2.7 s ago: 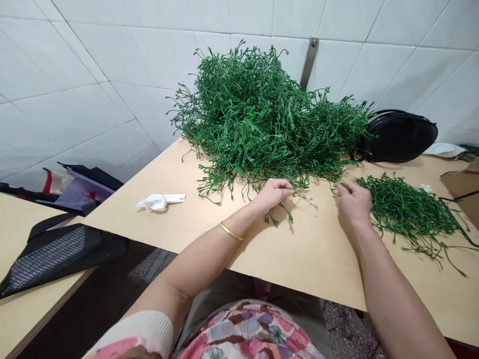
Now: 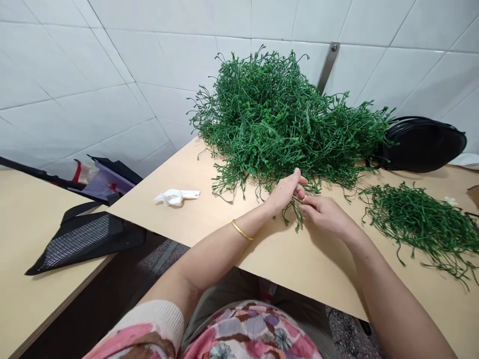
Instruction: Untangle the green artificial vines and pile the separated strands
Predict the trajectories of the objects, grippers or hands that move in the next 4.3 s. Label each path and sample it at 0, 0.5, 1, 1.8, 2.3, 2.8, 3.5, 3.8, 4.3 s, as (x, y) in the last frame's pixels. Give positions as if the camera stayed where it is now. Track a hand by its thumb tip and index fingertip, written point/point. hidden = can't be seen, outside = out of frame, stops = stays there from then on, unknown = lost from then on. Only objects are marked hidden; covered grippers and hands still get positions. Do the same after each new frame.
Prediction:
green artificial vine strand: (295, 210) (312, 207) (315, 204) (306, 205) (308, 209) (307, 202) (305, 209) (302, 208) (306, 207)
left hand: (301, 171)/(309, 188) (311, 195)/(320, 190) (307, 202)/(306, 203) (313, 197)/(305, 201) (315, 199)/(305, 204) (308, 194)/(305, 198) (307, 201)/(305, 202) (303, 200)/(302, 203) (315, 200)/(311, 202)
right hand: (300, 204)/(303, 215) (322, 200)/(318, 201) (326, 191)/(328, 179) (316, 197)/(311, 197) (316, 191)/(316, 203) (316, 192)/(310, 194) (313, 201)/(307, 201) (309, 201)/(301, 204) (315, 189)/(317, 195)

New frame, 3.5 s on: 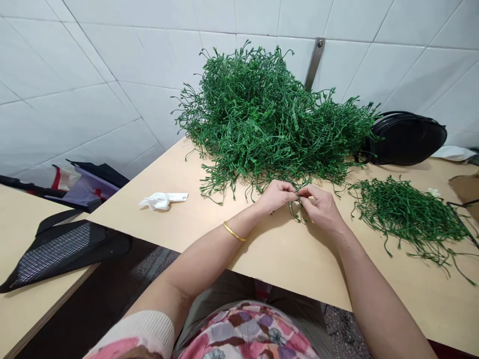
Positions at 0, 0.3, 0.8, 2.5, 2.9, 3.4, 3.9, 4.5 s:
green artificial vine strand: (295, 206) (293, 206) (296, 204) (298, 193) (297, 194) (301, 194) (298, 196) (295, 204)
right hand: (303, 198)/(297, 198) (299, 199)/(292, 202) (305, 186)/(307, 192) (299, 195)/(305, 209) (295, 207)/(307, 223) (307, 188)/(304, 191) (301, 198)/(296, 199) (298, 199)/(299, 204)

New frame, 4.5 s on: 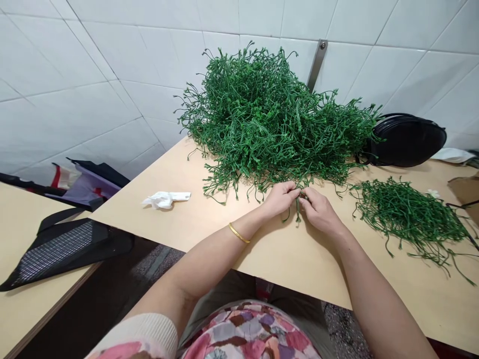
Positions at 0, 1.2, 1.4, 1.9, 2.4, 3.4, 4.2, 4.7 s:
green artificial vine strand: (298, 204) (326, 209) (335, 204) (360, 197) hidden hidden hidden hidden
green artificial vine strand: hidden hidden hidden (301, 225) (298, 228) (314, 221) (292, 214) (289, 211)
left hand: (300, 191)/(292, 197) (302, 185)/(293, 195) (298, 181)/(295, 191) (298, 185)/(293, 192) (295, 181)/(289, 190) (319, 197)/(314, 213) (306, 196)/(305, 200) (304, 193)/(305, 201)
right hand: (301, 199)/(302, 204) (324, 197)/(329, 213) (336, 194)/(343, 209) (357, 193)/(359, 198) (300, 214)/(303, 215) (312, 203)/(309, 209) (304, 203)/(299, 200) (306, 204)/(299, 197)

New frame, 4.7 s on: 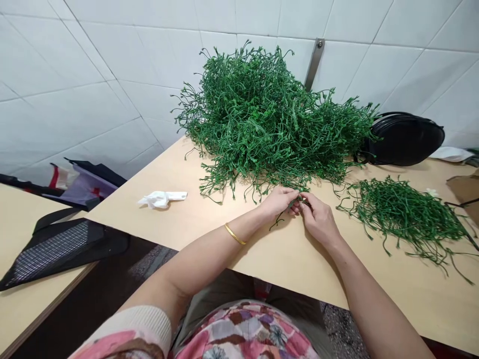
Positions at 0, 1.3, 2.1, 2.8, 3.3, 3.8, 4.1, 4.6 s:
green artificial vine strand: (286, 210) (301, 203) (420, 198) hidden hidden hidden hidden hidden
green artificial vine strand: hidden hidden hidden (287, 211) (304, 214) (303, 214) (331, 208) (302, 221)
left hand: (301, 192)/(302, 201) (301, 204)/(297, 208) (296, 191)/(296, 197) (306, 198)/(304, 197) (297, 204)/(304, 204) (295, 194)/(306, 179) (281, 180)/(283, 175) (303, 196)/(300, 200)
right hand: (303, 204)/(296, 197) (298, 209)/(296, 213) (416, 210)/(406, 208) (291, 204)/(294, 209) (317, 180)/(318, 193) (306, 187)/(309, 192) (327, 184)/(331, 187) (298, 203)/(293, 203)

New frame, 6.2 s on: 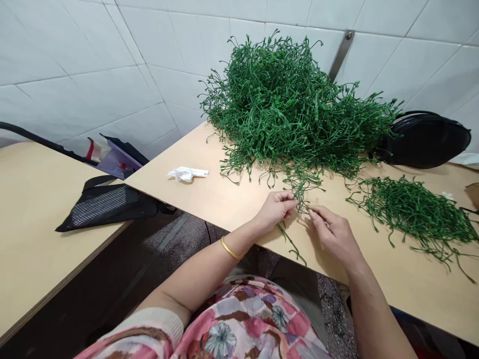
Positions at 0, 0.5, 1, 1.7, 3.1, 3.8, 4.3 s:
green artificial vine strand: (289, 240) (286, 240) (289, 238) (287, 237) (285, 238) (300, 230) (296, 242)
left hand: (304, 201)/(291, 206) (303, 203)/(292, 204) (299, 197)/(289, 200) (303, 200)/(294, 203) (300, 197)/(295, 200) (297, 190)/(293, 196) (308, 200)/(308, 201)
right hand: (310, 212)/(304, 211) (304, 219)/(299, 207) (294, 214)/(292, 224) (374, 203)/(374, 210) (297, 204)/(297, 210) (318, 218)/(317, 231) (332, 205)/(327, 196)

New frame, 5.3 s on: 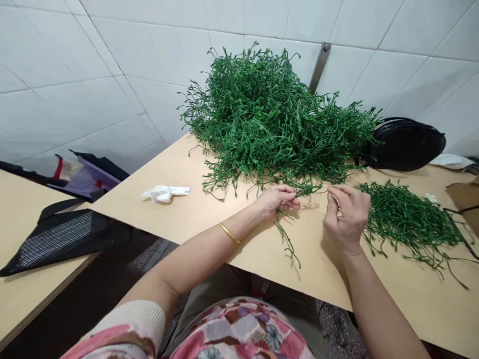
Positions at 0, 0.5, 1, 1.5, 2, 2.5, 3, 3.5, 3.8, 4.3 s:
green artificial vine strand: (285, 236) (289, 236) (281, 239) (270, 238) (277, 235) (277, 236) (279, 236) (273, 236) (275, 241) (282, 232)
left hand: (299, 197)/(295, 195) (299, 197)/(295, 199) (303, 202)/(293, 198) (299, 204)/(295, 205) (299, 202)/(295, 206) (308, 201)/(299, 203) (307, 205)/(297, 206) (306, 204)/(294, 209) (302, 196)/(299, 202) (293, 190)/(289, 194)
right hand: (328, 200)/(323, 192) (302, 205)/(296, 194) (305, 202)/(301, 204) (299, 207)/(295, 202) (297, 203)/(295, 211) (310, 194)/(309, 208) (302, 198)/(306, 212) (349, 185)/(345, 199) (357, 193)/(360, 189) (303, 206)/(299, 194)

